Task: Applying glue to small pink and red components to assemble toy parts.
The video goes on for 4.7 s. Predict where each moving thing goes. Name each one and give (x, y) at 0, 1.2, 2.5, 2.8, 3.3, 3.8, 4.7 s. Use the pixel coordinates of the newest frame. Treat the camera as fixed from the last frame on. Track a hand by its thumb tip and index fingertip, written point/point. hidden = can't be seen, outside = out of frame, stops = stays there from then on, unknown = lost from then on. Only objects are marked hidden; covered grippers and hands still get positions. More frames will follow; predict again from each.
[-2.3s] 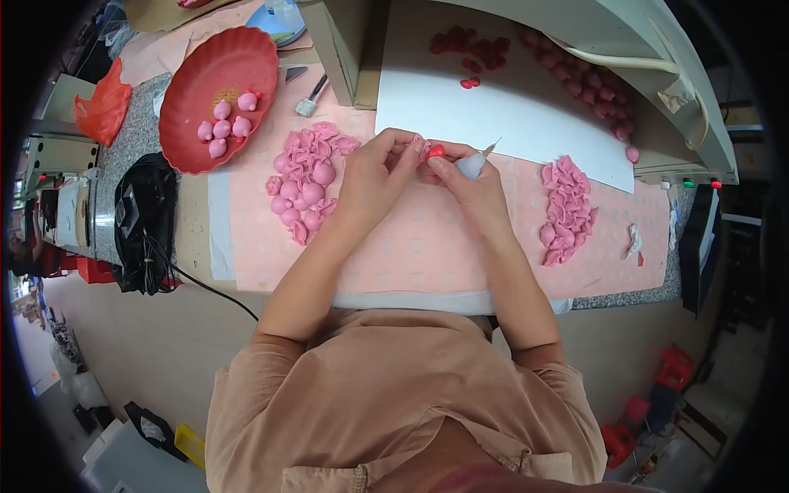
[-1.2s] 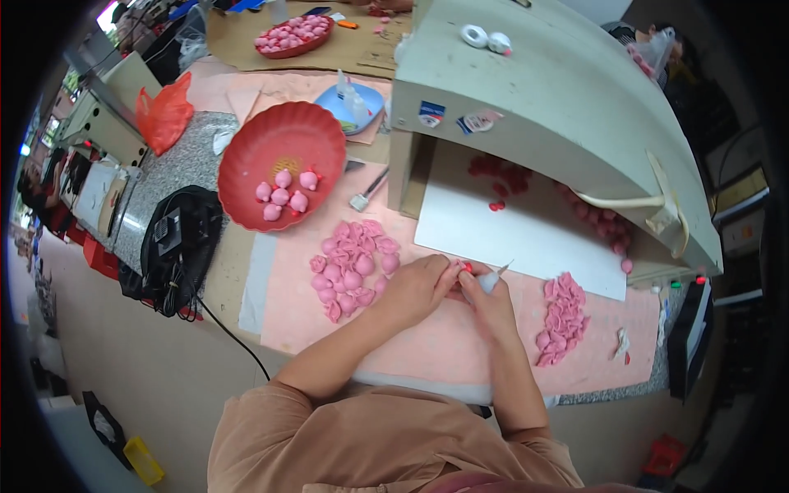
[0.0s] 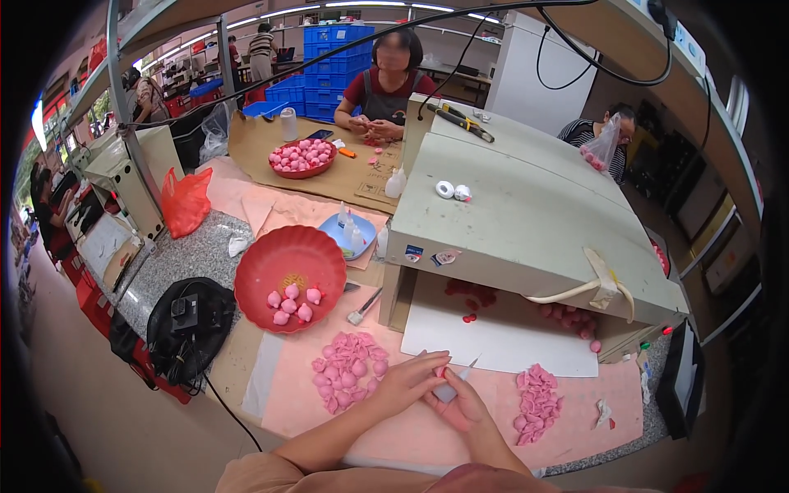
small glue bottle with needle tip: (448, 389) (484, 373) stops
left hand: (437, 381)/(446, 358) (418, 359)/(437, 364) stops
right hand: (449, 369)/(436, 365) (477, 372)/(485, 370) (467, 374)/(477, 372) stops

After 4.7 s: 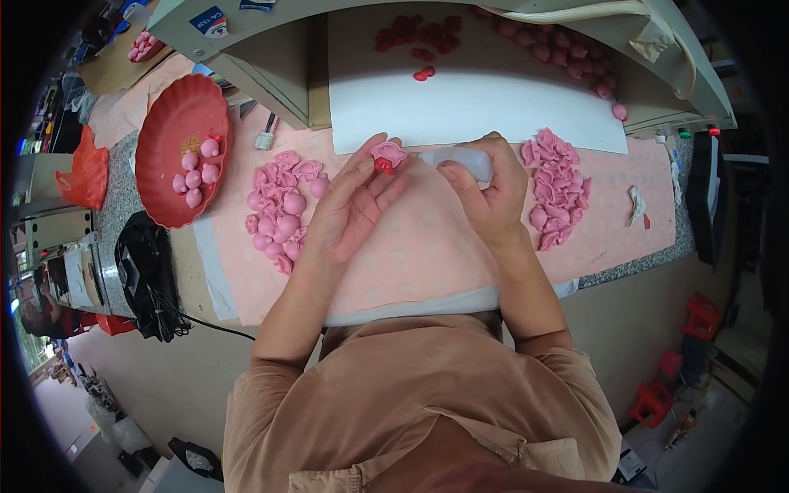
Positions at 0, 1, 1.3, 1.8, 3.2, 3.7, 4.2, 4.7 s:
small glue bottle with needle tip: (461, 164) (464, 162) (459, 166) (453, 169) (447, 157) (476, 146) (556, 229) (475, 238)
rounded pink toy shell: hidden hidden hidden hidden hidden (540, 222) (539, 214) (448, 226)
right hand: (438, 167)/(457, 154) (438, 167)/(460, 152) (433, 171)/(456, 154) (429, 175)/(452, 157) (429, 167)/(447, 149) (465, 153)/(479, 143) (553, 226)/(556, 209) (474, 232)/(461, 210)

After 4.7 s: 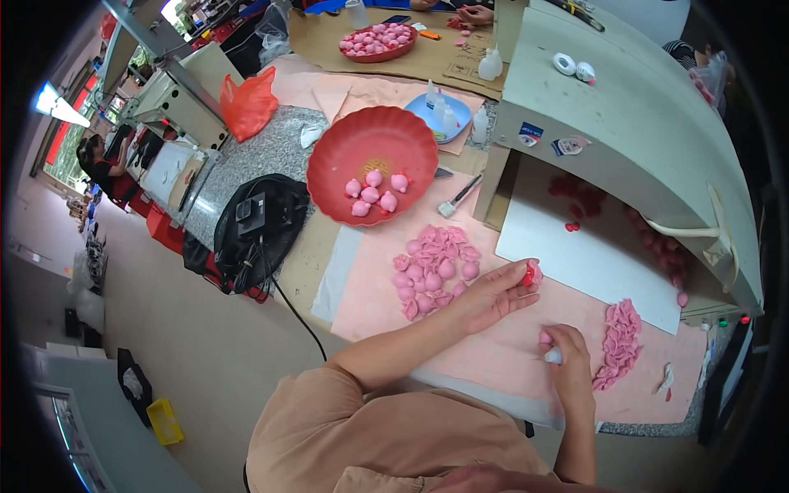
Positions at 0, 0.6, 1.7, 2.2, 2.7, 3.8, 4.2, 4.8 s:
small glue bottle with needle tip: (554, 356) (581, 319) (569, 309) (554, 286) (567, 296) (556, 301) (554, 295) (564, 288)
rounded pink toy shell: (545, 338) (563, 293) (547, 281) (525, 265) (538, 274) (537, 280) (538, 274) (539, 267)
left hand: (519, 267)/(535, 264) (524, 271)/(541, 272) (530, 289)/(540, 268) (510, 276)/(520, 254) (528, 273)/(539, 262) (526, 284)/(529, 265) (523, 279)/(525, 262) (522, 269)/(530, 258)
right hand: (554, 352)/(555, 332) (556, 308)/(569, 285) (543, 297)/(549, 273) (537, 281)/(536, 258) (556, 282)/(552, 259) (527, 290)/(534, 266) (533, 281)/(534, 260) (548, 276)/(538, 264)

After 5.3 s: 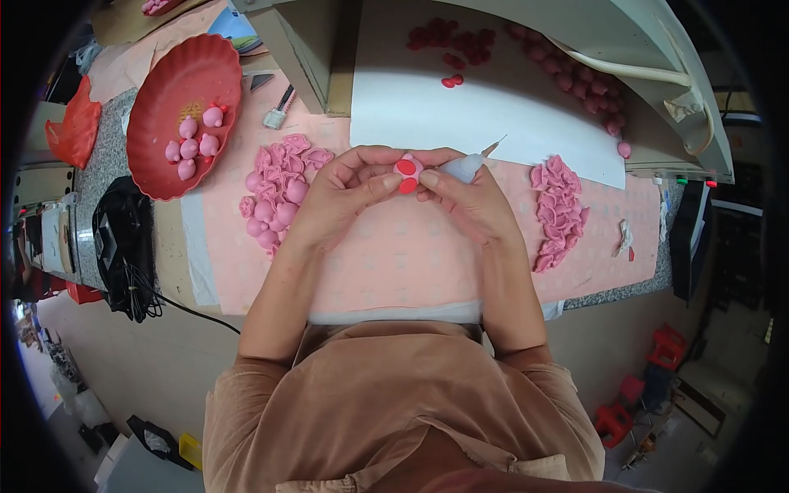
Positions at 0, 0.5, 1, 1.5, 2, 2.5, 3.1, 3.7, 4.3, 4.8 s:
small glue bottle with needle tip: (462, 169) (455, 175) (456, 169) (451, 172) (453, 174) (454, 173) (455, 172) (455, 172) (453, 172) (391, 188)
red toy feet piece: (407, 176) (396, 176) (401, 183) (399, 187) (400, 188) (400, 188) (402, 178) (401, 187) (400, 187) (222, 223)
pink toy body half: (408, 169) (402, 165) (402, 171) (399, 175) (401, 176) (401, 176) (403, 164) (401, 173) (397, 171) (210, 217)
rounded pink toy shell: (411, 164) (403, 162) (402, 166) (399, 171) (401, 171) (401, 171) (403, 158) (401, 167) (397, 166) (208, 215)
left hand: (391, 177)/(397, 158) (384, 167)/(393, 152) (387, 172)/(391, 157) (387, 178)/(388, 165) (389, 179)/(390, 165) (389, 179)/(389, 165) (390, 167)/(394, 149) (386, 175)/(391, 159) (390, 173)/(396, 150) (210, 219)/(210, 196)

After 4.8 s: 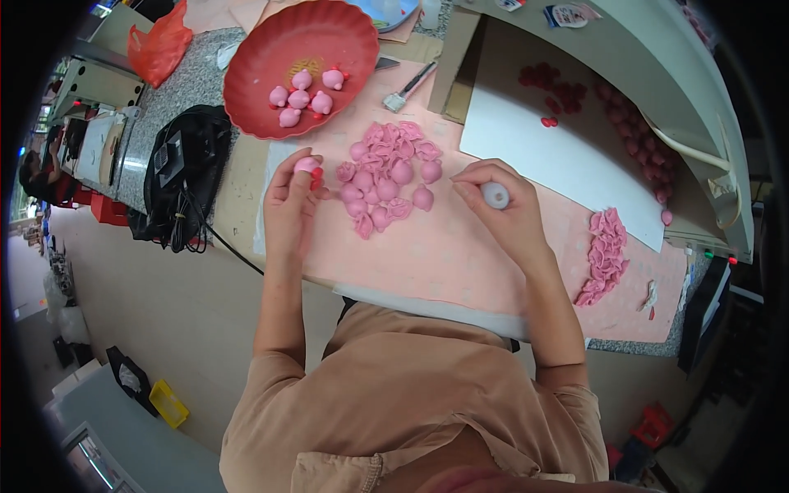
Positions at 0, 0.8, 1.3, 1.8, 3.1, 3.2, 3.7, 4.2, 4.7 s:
small glue bottle with needle tip: (494, 195) (367, 88) (219, 57) (195, 57) (550, 211) (532, 202) (515, 219) (519, 236) (560, 218)
red toy feet piece: (317, 179) (215, 122) (231, 128) (224, 126) (503, 177) (501, 176) (496, 171) (491, 165) (515, 204)
pink toy body half: (307, 169) (206, 126) (222, 137) (218, 136) (489, 181) (487, 187) (485, 187) (478, 167) (505, 193)
rounded pink toy shell: (306, 166) (205, 126) (221, 138) (216, 137) (488, 181) (486, 187) (485, 187) (477, 166) (504, 192)
crumpled white tissue: (228, 54) (228, 54) (224, 65) (189, 62) (515, 195) (502, 191) (505, 177) (490, 221) (483, 245)
red scalloped bowl: (301, 69) (301, 69) (301, 69) (312, 117) (313, 108) stops
left hand: (308, 170)/(311, 150) (204, 127)/(201, 112) (234, 137)/(206, 125) (231, 135)/(209, 124) (491, 194)/(497, 167) (491, 198)/(498, 172) (485, 199)/(490, 171) (483, 179)/(480, 144) (484, 184)/(489, 159)
right hand: (464, 184)/(462, 176) (335, 102)/(335, 89) (221, 64)/(217, 56) (189, 65)/(190, 52) (520, 186)/(525, 183) (512, 185)/(518, 179) (500, 204)/(513, 179) (503, 230)/(502, 208) (527, 205)/(521, 189)

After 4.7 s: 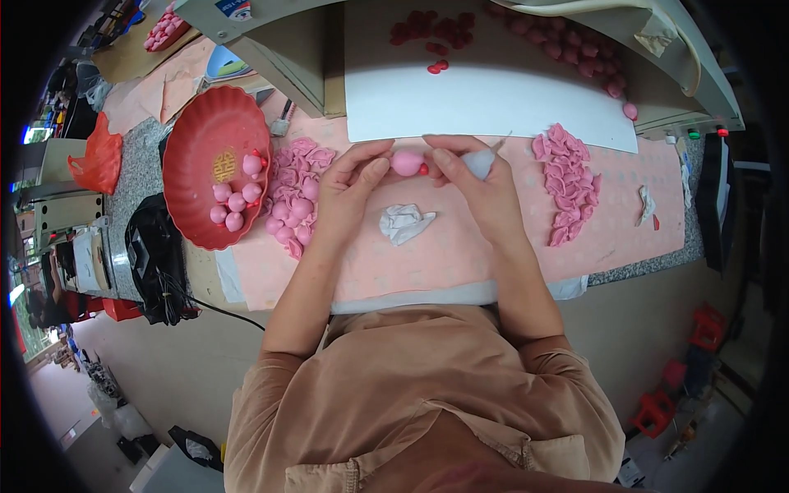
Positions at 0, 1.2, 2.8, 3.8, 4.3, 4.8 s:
small glue bottle with needle tip: (478, 163) (512, 204) (491, 136) (448, 154) stops
red toy feet piece: (423, 169) (235, 174) hidden hidden hidden hidden
pink toy body half: (407, 163) (242, 162) hidden hidden hidden hidden
rounded pink toy shell: (406, 163) (241, 160) hidden hidden hidden hidden
red toy feet piece: (438, 67) (438, 67) (461, 121) (419, 148) stops
pink toy body half: hidden hidden (389, 145) (400, 148) (410, 147) (406, 152)
left hand: (382, 164)/(380, 136) (220, 179)/(239, 156) (376, 146)/(391, 125) (403, 154)/(395, 152) (408, 157)/(397, 159) (403, 160)/(396, 162)
right hand: (430, 166)/(422, 151) (478, 188)/(470, 178) (450, 128)/(448, 101) (417, 158)/(412, 145) (421, 159)/(415, 153) (417, 162)/(411, 156)

